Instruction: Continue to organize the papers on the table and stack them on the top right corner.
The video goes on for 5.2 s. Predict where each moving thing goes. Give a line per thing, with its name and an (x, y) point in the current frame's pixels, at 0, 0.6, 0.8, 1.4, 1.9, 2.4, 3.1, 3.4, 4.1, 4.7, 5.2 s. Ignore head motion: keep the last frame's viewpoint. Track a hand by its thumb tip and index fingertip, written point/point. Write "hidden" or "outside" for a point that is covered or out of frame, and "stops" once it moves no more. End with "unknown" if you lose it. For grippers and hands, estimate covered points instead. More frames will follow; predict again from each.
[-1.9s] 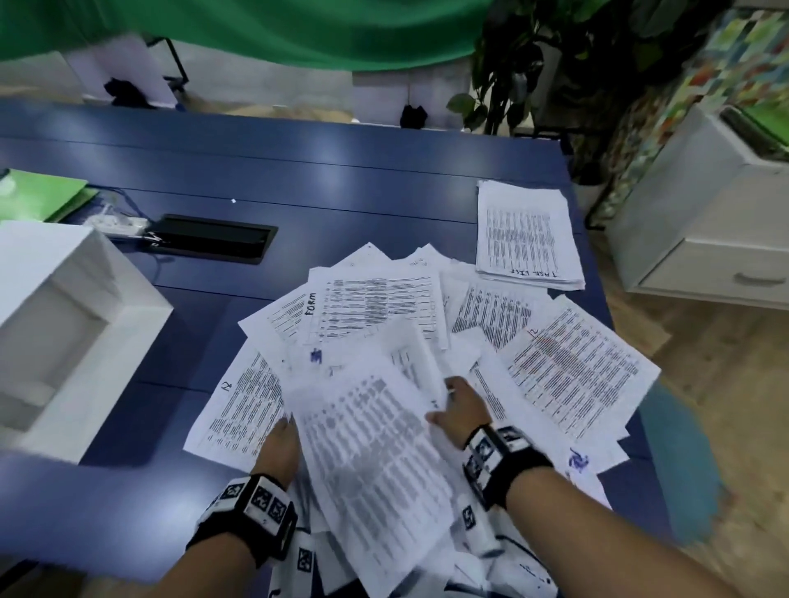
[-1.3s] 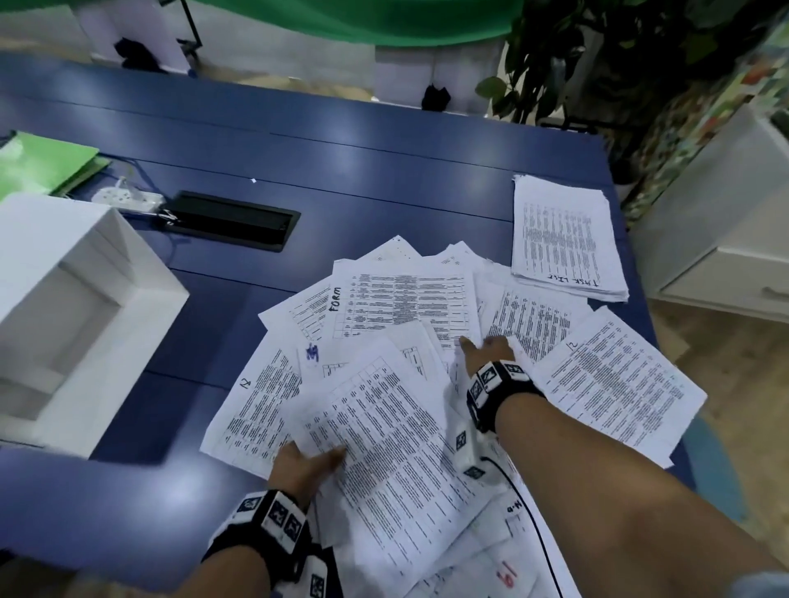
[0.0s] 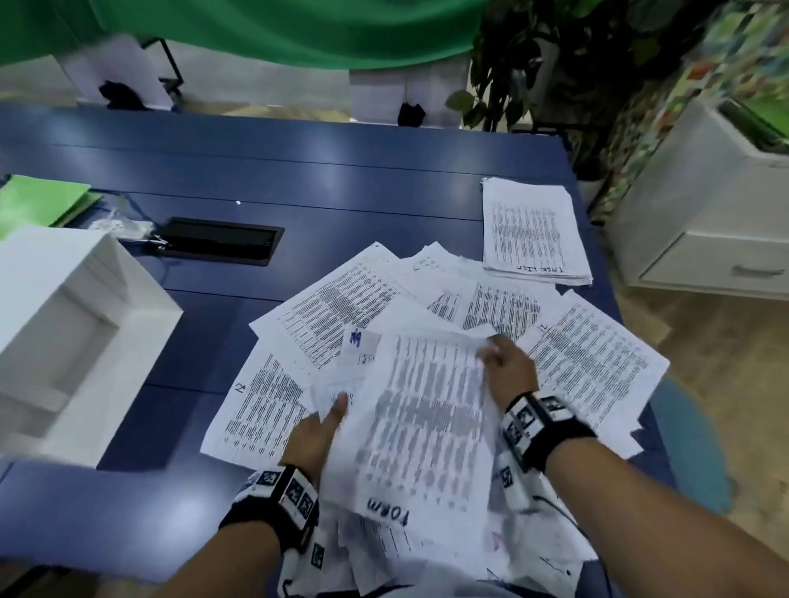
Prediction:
bundle of printed sheets marked FORM: (417, 432) (413, 405) (422, 410) (458, 423) (511, 405) (514, 350) (483, 364) (483, 362) (502, 360) (512, 320) (492, 331)
left hand: (348, 389)/(348, 414) (358, 378)/(342, 368) (366, 387)/(354, 375) (411, 439)/(386, 404) (428, 406)/(409, 407) (456, 381)/(424, 369) (430, 355)/(402, 329) (419, 346)/(415, 346) (429, 353)/(409, 328) (464, 310)/(446, 288) (455, 319)/(425, 299)
right hand: (489, 346)/(478, 346) (521, 414)/(543, 404) (532, 411)/(541, 406) (495, 421)/(511, 409) (569, 420)/(573, 401) (525, 386)/(531, 363) (533, 350)/(540, 343) (505, 360)/(518, 344) (534, 353)/(554, 373) (523, 317)/(534, 300) (503, 336)/(510, 313)

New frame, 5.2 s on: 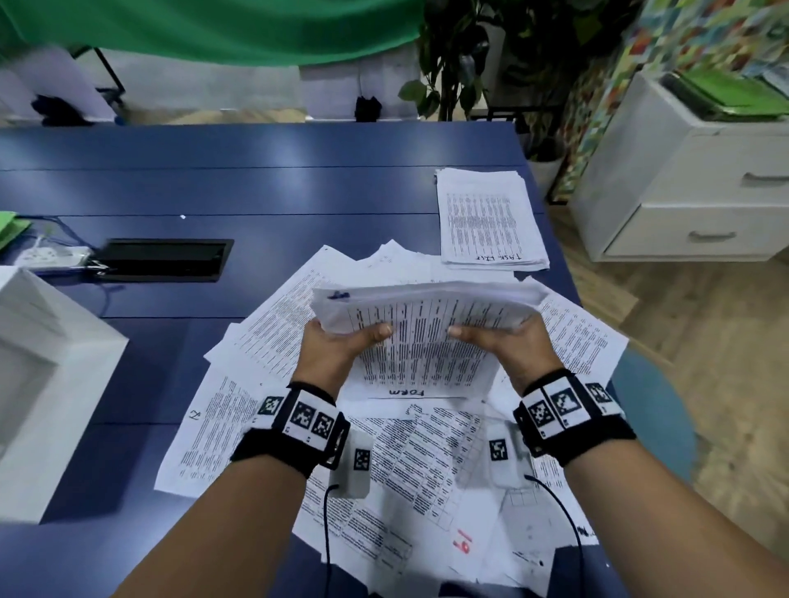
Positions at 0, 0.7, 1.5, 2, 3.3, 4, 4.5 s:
bundle of printed sheets marked FORM: (425, 339) (453, 307) (456, 222) (485, 211) (489, 216) stops
bundle of printed table sheets: hidden hidden (305, 316) (305, 316) (383, 345) (400, 363) (441, 359)
left hand: (397, 326)/(370, 305) (409, 320)/(392, 305) (389, 320)/(386, 310) (360, 367)/(363, 362) (412, 364)/(403, 364) (369, 384)/(324, 352) (405, 366)/(387, 346)
right hand: (449, 337)/(456, 311) (461, 335)/(478, 322) (502, 275)/(501, 271) (517, 247)/(517, 247) (556, 385)/(603, 359) (578, 367)/(587, 356) (511, 379)/(569, 362)

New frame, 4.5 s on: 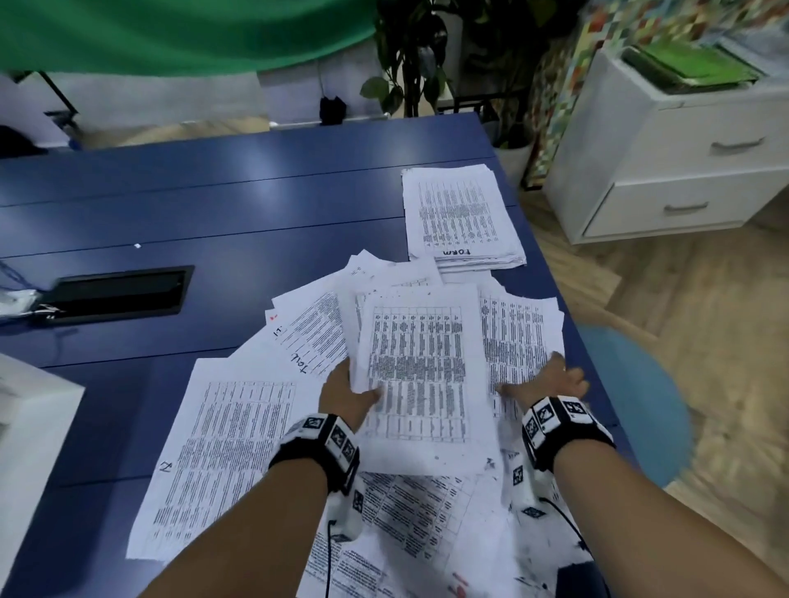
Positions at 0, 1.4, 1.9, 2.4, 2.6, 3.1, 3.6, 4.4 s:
bundle of printed table sheets: (422, 374) (454, 395) (442, 434) (421, 452) (420, 455) (433, 446) (431, 404) (430, 457)
left hand: (384, 387)/(364, 365) (425, 421)/(398, 378) (307, 477)/(260, 460) (301, 439)/(264, 414) (296, 416)/(286, 404) (364, 396)/(350, 401) (386, 441)/(368, 434) (362, 467)/(347, 425)
right hand: (496, 387)/(555, 362) (503, 398)/(526, 385) (504, 404)/(532, 390) (488, 384)/(512, 379) (523, 380)/(525, 401) (477, 419)/(489, 414) (488, 429)/(504, 411) (504, 418)/(522, 423)

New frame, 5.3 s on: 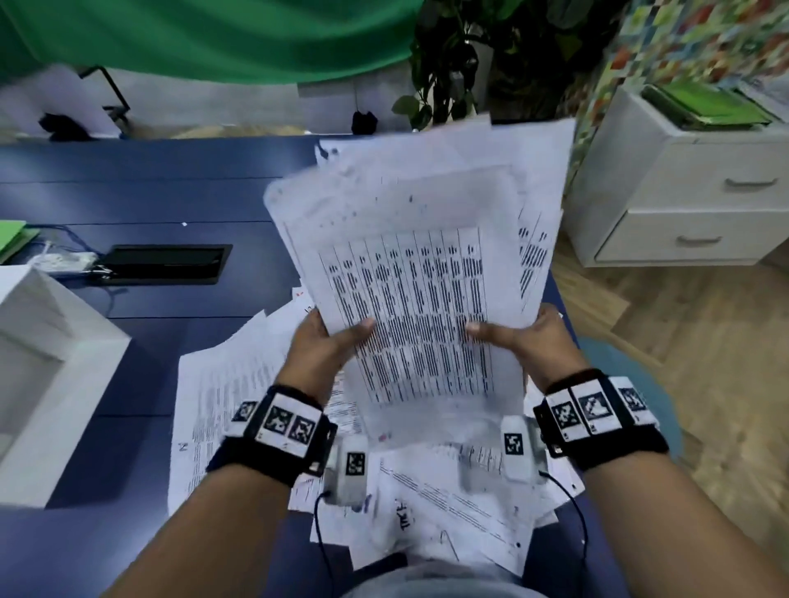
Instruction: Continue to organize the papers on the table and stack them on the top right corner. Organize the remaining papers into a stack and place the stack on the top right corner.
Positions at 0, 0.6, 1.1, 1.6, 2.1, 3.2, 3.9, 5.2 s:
bundle of printed table sheets: (419, 290) (431, 303) (429, 323) (433, 336) (433, 302) (443, 284) (408, 283) (470, 221)
loose bundle of printed and blank sheets: hidden hidden hidden hidden hidden hidden (318, 333) (363, 340)
left hand: (372, 324)/(363, 296) (378, 332)/(364, 311) (393, 336)/(367, 314) (383, 332)/(371, 300) (376, 289)/(372, 279) (382, 290)/(377, 276) (395, 321)/(373, 321) (339, 373)/(351, 339)
right hand: (469, 327)/(486, 314) (464, 351)/(475, 333) (467, 344)/(488, 337) (477, 355)/(480, 321) (473, 310)/(489, 286) (483, 309)/(501, 301) (471, 346)/(473, 340) (443, 335)/(448, 321)

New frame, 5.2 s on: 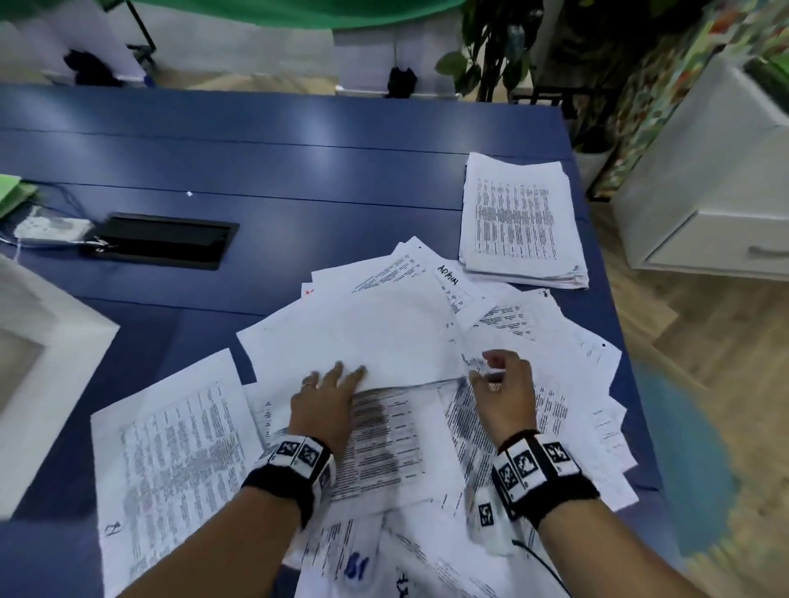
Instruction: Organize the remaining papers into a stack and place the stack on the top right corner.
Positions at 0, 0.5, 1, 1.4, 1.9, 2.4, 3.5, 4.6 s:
loose bundle of printed and blank sheets: (376, 370) (361, 369) (380, 441) (365, 435) (386, 468) (429, 446) (526, 445) (490, 461)
left hand: (345, 399)/(362, 359) (300, 377)/(313, 367) (162, 485)/(100, 488) (155, 478)/(134, 459) (309, 477)/(311, 439) (327, 406)/(322, 402) (397, 392)/(392, 363) (319, 431)/(256, 410)
right hand: (474, 372)/(482, 355) (429, 375)/(448, 354) (436, 435)/(450, 435) (434, 436)/(441, 421) (470, 443)/(466, 425) (546, 462)/(565, 466) (568, 474)/(578, 464) (534, 459)/(553, 453)

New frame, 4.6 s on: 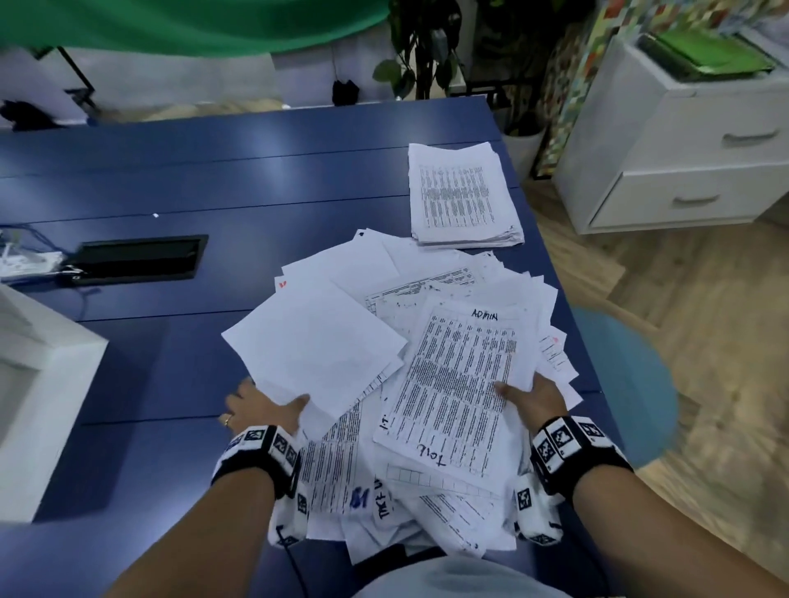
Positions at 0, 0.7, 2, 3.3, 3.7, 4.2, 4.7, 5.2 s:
loose bundle of printed and blank sheets: (454, 385) (424, 407) (302, 436) (319, 414) (329, 382) (346, 375) (364, 374) (374, 347)
left hand: (309, 396)/(249, 389) (303, 398)/(279, 396) (271, 442)/(238, 438) (244, 388)/(242, 398) (282, 422)/(252, 410) (319, 399)/(268, 397) (328, 416)/(295, 383) (342, 402)/(324, 364)
right hand: (493, 382)/(509, 377) (466, 399)/(479, 391) (327, 420)/(349, 392) (409, 382)/(422, 390) (401, 369)/(434, 385) (423, 375)/(436, 364) (452, 327)/(455, 351) (431, 380)/(448, 365)

